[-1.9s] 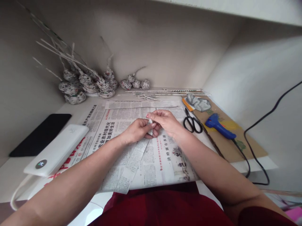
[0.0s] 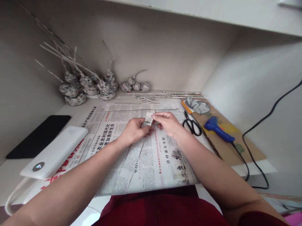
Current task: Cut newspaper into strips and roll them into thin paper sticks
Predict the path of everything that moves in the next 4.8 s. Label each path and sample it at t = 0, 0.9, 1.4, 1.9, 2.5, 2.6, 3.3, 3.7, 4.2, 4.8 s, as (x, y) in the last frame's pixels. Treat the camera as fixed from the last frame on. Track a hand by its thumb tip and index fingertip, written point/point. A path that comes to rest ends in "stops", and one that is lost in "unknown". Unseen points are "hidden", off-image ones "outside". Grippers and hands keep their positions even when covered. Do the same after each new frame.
left hand: (152, 127)/(151, 129) (155, 127)/(152, 124) (155, 123)/(152, 124) (156, 124)/(155, 128) (157, 126)/(156, 129) (157, 125)/(156, 129) (158, 127)/(158, 131) (157, 125)/(158, 129) (158, 127)/(159, 130) (159, 130)/(160, 135)

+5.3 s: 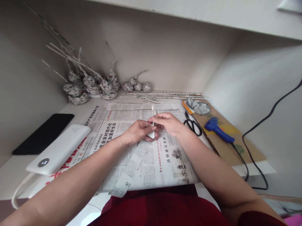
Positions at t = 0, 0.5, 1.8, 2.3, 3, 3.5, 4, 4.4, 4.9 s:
newspaper strip rolled into a thin stick: (143, 145) (144, 145) (147, 142) (150, 140) (151, 138) (152, 139) (152, 137) (152, 136) (151, 134)
right hand: (151, 118)/(151, 121) (151, 117)/(152, 120) (153, 117)/(153, 120) (154, 115)/(153, 119) (154, 115)/(153, 119) (155, 115)/(155, 118) (154, 117)/(150, 118) (158, 109)/(157, 115) (193, 106)/(193, 105)

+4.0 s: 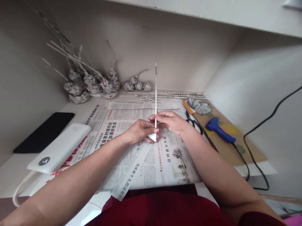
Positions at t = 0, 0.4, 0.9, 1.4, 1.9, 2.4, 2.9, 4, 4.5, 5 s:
newspaper strip rolled into a thin stick: (153, 137) (153, 135) (152, 134) (151, 132) (151, 134) (153, 136) (154, 135) (154, 131) (155, 126) (156, 123)
left hand: (161, 131)/(160, 135) (161, 129)/(160, 135) (160, 127)/(160, 130) (159, 125)/(159, 128) (161, 129)/(158, 134) (162, 132)/(160, 136) stops
right hand: (155, 116)/(151, 118) (159, 108)/(158, 115) (194, 106)/(194, 104) unknown

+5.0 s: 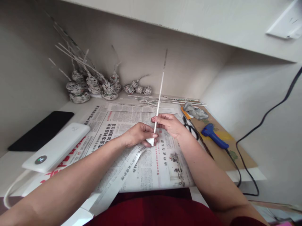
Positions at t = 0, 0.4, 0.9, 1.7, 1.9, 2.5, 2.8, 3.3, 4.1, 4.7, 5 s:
newspaper strip rolled into a thin stick: (155, 127) (156, 124) (158, 114) (161, 103) (163, 103) (167, 98) (164, 103) (167, 100) (167, 97) stops
left hand: (159, 136)/(158, 139) (160, 136)/(158, 138) (160, 137)/(158, 139) (161, 137)/(159, 140) (160, 138)/(159, 140) (160, 138)/(159, 140) (160, 139)/(159, 141) (158, 140)/(159, 141) (156, 140)/(158, 138) stops
right hand: (155, 118)/(153, 120) (157, 116)/(155, 119) (157, 117)/(155, 119) (157, 117)/(154, 119) (158, 116)/(155, 119) (159, 115)/(157, 117) stops

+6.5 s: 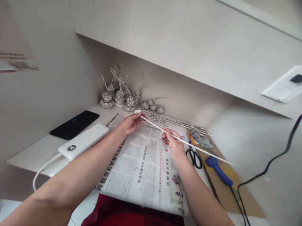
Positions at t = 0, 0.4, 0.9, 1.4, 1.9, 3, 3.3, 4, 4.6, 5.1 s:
newspaper strip rolled into a thin stick: (182, 140) (160, 136) (166, 148) (166, 157) (166, 172) (168, 168) (168, 166) (165, 172) stops
left hand: (142, 114)/(141, 114) (127, 108)/(128, 108) (128, 108)/(129, 109) (133, 110)/(132, 110) (135, 111)/(134, 111) stops
right hand: (168, 131)/(163, 129) (155, 159)/(148, 148) (181, 165)/(178, 167) (176, 178)/(176, 180) (171, 189)/(170, 192) (177, 186)/(178, 191) (175, 179)/(174, 183) (177, 194)/(174, 208) (186, 207)/(183, 225) (182, 199)/(182, 220)

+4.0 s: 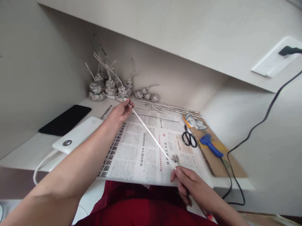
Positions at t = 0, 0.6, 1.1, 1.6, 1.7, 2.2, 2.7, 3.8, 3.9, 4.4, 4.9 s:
newspaper strip rolled into a thin stick: (164, 153) (165, 151) (164, 152) (165, 153) (164, 154) (163, 152) (165, 147) (160, 151) (159, 153) (162, 153) (164, 154)
left hand: (129, 100)/(129, 100) (130, 100)/(130, 100) (130, 100)/(131, 100) (133, 101)/(134, 102) (134, 102)/(135, 102) (135, 102)/(136, 103) (136, 103)/(137, 104) (141, 105)/(141, 106) (141, 105)/(142, 106) (142, 107)/(142, 107) (145, 110)/(146, 109)
right hand: (177, 169)/(175, 181) (185, 178)/(184, 193) (182, 172)/(182, 188) (170, 158)/(173, 170) (171, 161)/(175, 173) (164, 150)/(165, 160) (160, 149)/(162, 152) (158, 141)/(160, 150) (157, 141)/(159, 151) (155, 138)/(157, 147) (152, 132)/(153, 140)

